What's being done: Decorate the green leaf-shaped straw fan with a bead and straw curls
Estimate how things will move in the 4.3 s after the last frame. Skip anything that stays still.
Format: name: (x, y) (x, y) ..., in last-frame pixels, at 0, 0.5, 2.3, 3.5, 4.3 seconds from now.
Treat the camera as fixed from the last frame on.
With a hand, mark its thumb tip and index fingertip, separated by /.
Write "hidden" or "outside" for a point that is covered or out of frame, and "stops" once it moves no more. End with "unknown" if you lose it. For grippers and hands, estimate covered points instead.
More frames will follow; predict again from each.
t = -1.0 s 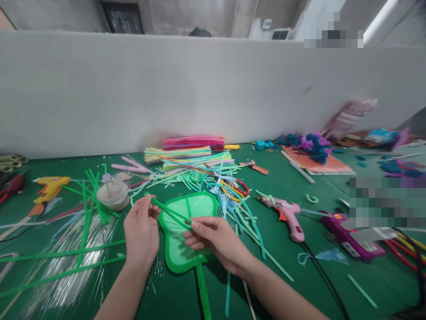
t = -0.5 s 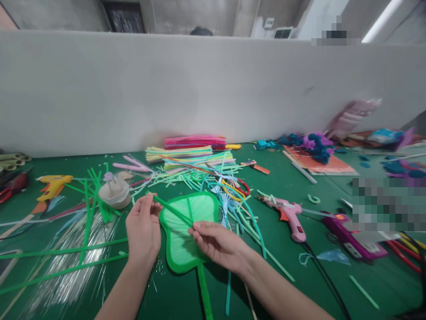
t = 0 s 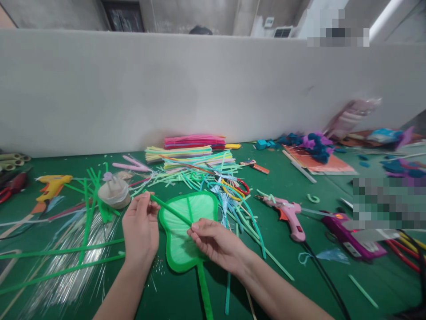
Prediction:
green pipe cleaner: (171, 211) (169, 209) (165, 209) (182, 209) (202, 211)
scissors with red and yellow handles: (233, 188) (233, 188) hidden (234, 255) (237, 250)
left hand: (150, 192)/(151, 194) (145, 189)/(143, 193) (139, 193)/(138, 198) (160, 230)/(155, 222) (201, 216)/(194, 232)

